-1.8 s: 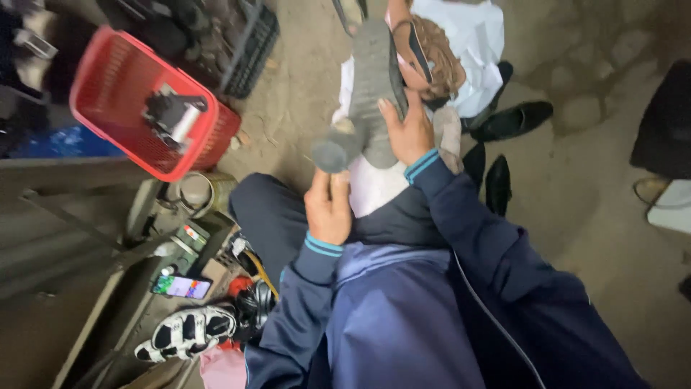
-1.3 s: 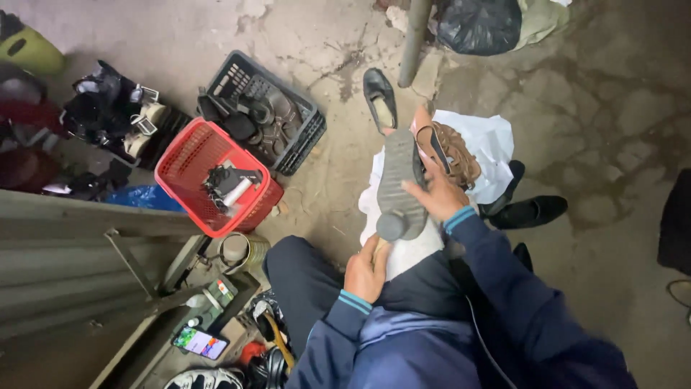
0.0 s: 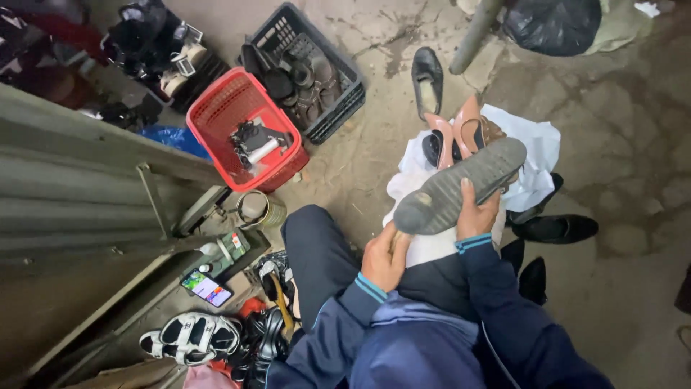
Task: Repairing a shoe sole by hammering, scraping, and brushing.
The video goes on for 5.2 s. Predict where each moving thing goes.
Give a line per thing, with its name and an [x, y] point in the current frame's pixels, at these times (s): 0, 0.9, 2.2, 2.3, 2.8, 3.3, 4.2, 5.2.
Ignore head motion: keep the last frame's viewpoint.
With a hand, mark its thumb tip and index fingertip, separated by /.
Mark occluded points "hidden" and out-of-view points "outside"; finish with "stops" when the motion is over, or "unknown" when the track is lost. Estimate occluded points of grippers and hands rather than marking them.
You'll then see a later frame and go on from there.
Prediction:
rubber mallet with wooden handle: [410, 217] [423, 220] [418, 219] [413, 215] [402, 201] [407, 201] [407, 189] [340, 196]
worn black leather shoe: [466, 182] [466, 185] [463, 190] [462, 191] [441, 186] [430, 174] [446, 175] [406, 211]
left hand: [403, 235]/[408, 217] [418, 235]/[410, 220] [412, 236]/[407, 221] [407, 234]/[399, 219] [401, 220]/[405, 228] [404, 220]/[399, 219] [416, 214]/[406, 219] [388, 244]/[354, 201]
right hand: [466, 175]/[492, 177] [490, 155]/[510, 163] [516, 167]/[517, 153] [497, 179]/[505, 166] [467, 207]/[472, 196] [458, 194]/[461, 183] [457, 192]/[463, 174] [428, 223]/[436, 188]

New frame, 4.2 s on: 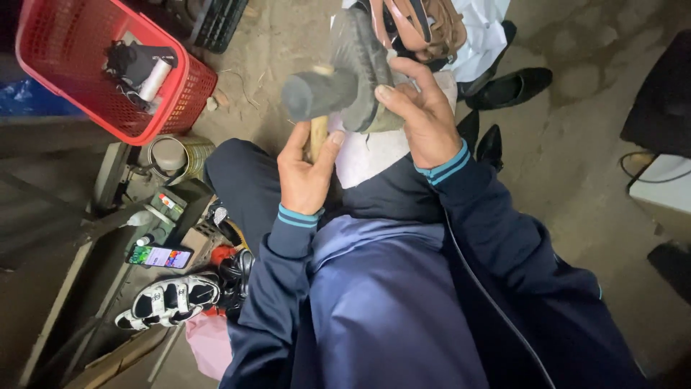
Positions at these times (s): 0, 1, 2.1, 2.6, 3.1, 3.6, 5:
rubber mallet with wooden handle: [318, 104] [216, 149] [259, 160] [253, 173] [315, 144] [337, 130] [321, 128]
worn black leather shoe: [365, 70] [308, 148] [347, 160] [346, 127] [351, 117] [373, 114] [367, 91]
left hand: [338, 135]/[328, 144] [303, 193]/[245, 146] [334, 215]/[271, 145] [322, 204]/[268, 155] [335, 173]/[326, 152] [337, 158]/[339, 143] [322, 154]/[325, 138]
right hand: [383, 92]/[388, 62] [332, 168]/[334, 110] [359, 157]/[353, 179] [346, 163]/[344, 161] [366, 141]/[354, 137] [406, 102]/[402, 113] [388, 129]/[395, 114]

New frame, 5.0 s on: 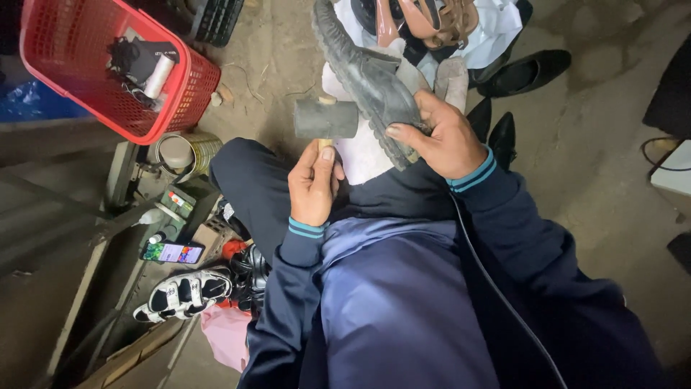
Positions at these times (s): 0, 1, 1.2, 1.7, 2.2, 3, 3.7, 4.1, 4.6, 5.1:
rubber mallet with wooden handle: [326, 125] [345, 126] [344, 130] [335, 129] [331, 126] [290, 101] [323, 101] [284, 149] [200, 229] [229, 211]
worn black leather shoe: [373, 86] [382, 97] [382, 97] [381, 96] [394, 109] [393, 109] [395, 111] [395, 105] [343, 106] [335, 106]
left hand: [327, 153]/[330, 136] [346, 150]/[335, 127] [347, 151]/[342, 134] [329, 144]/[332, 150] [330, 144]/[329, 129] [301, 126]/[299, 110] [328, 124]/[321, 110] [322, 156]/[310, 137] [231, 232]/[228, 225] [258, 220]/[244, 208]
right hand: [395, 126]/[403, 109] [404, 113]/[408, 68] [406, 110]/[408, 68] [407, 108]/[411, 66] [427, 121]/[425, 80] [428, 119]/[427, 78] [420, 125]/[419, 84] [421, 125]/[425, 83] [377, 158]/[373, 99] [362, 155]/[378, 146]

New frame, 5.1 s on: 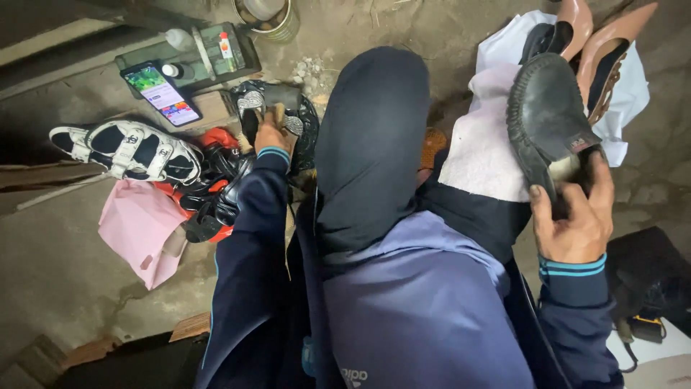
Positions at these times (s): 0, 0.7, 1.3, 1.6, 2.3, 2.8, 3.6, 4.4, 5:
rubber mallet with wooden handle: [281, 106] [285, 124] [285, 124] hidden hidden hidden hidden hidden hidden
worn black leather shoe: [553, 130] [550, 129] [572, 130] [613, 145] [620, 179] [649, 182] [624, 187] [614, 173] [607, 165]
yellow wooden shoe brush: [250, 124] [254, 129] [242, 135] [234, 119] [555, 93] [566, 150] [551, 144] [526, 128] [537, 128]
left hand: [280, 131]/[274, 109] [271, 153]/[259, 152] [254, 156]/[248, 152] [253, 143]/[244, 136] [533, 125]/[550, 75] [540, 174]/[566, 131] [534, 167]/[556, 124] [511, 154]/[524, 114] [530, 152]/[534, 103]
right hand: [537, 187]/[554, 191] [550, 185]/[570, 183] [565, 180]/[584, 162] [609, 195]/[634, 171] [646, 186]/[619, 164] [666, 169]/[630, 151] [640, 184]/[590, 160] [633, 203]/[618, 186] outside/[597, 118]

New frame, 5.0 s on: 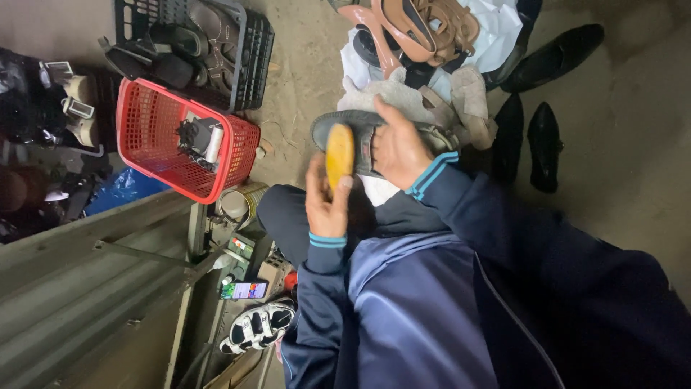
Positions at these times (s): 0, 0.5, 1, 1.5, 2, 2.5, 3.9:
worn black leather shoe: [380, 140] [383, 140] [378, 144] [375, 145] [378, 148] [390, 170] [420, 174]
yellow wooden shoe brush: [340, 158] [366, 162] [357, 165] [348, 168] [335, 160] [296, 176] [339, 184]
left hand: [348, 175]/[319, 153] [372, 182]/[348, 152] [366, 184]/[339, 156] [355, 185]/[329, 159] [345, 171]/[316, 152] [305, 190]/[279, 169] [349, 201]/[324, 176]
right hand: [371, 93]/[352, 120] [373, 86]/[352, 101] [370, 94]/[343, 107] [371, 98]/[345, 108] [367, 105]/[344, 112] [344, 169]/[337, 173] [366, 221]/[366, 176]

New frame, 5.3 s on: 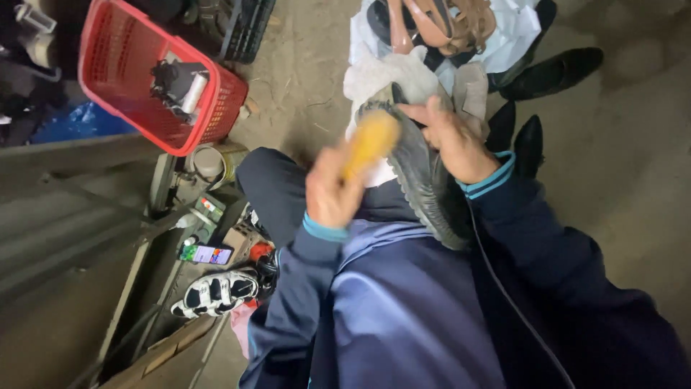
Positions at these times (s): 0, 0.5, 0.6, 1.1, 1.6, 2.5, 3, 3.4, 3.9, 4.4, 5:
worn black leather shoe: [419, 173] [421, 173] [418, 173] [423, 173] [423, 177] [420, 109] [421, 112] [513, 96] [618, 98] [405, 102] [405, 104]
yellow wooden shoe brush: [369, 146] [387, 163] [354, 139] [364, 138] [376, 142] [361, 118] [352, 115] [418, 152] [478, 172] [321, 137] [335, 148]
white lap towel: [389, 86] [389, 86] [389, 86] [389, 86] [389, 86] [389, 86] [389, 86] [382, 108] [398, 122] [399, 155] [399, 155]
left hand: [365, 167]/[356, 143] [392, 184]/[377, 152] [355, 158]/[336, 127] [365, 158]/[347, 127] [376, 162]/[364, 137] [365, 133]/[346, 107] [359, 127]/[338, 104] [401, 172]/[406, 125] [463, 199]/[475, 150] [321, 155]/[307, 133] [338, 164]/[319, 139]
right hand: [439, 105]/[406, 104] [438, 100]/[401, 107] [446, 94]/[394, 102] [435, 96]/[383, 106] [445, 95]/[388, 114] [385, 137]/[393, 101] [393, 125]/[401, 117] [524, 82]/[532, 63] [670, 85]/[672, 63] [392, 137]/[402, 125] [374, 159]/[379, 117]

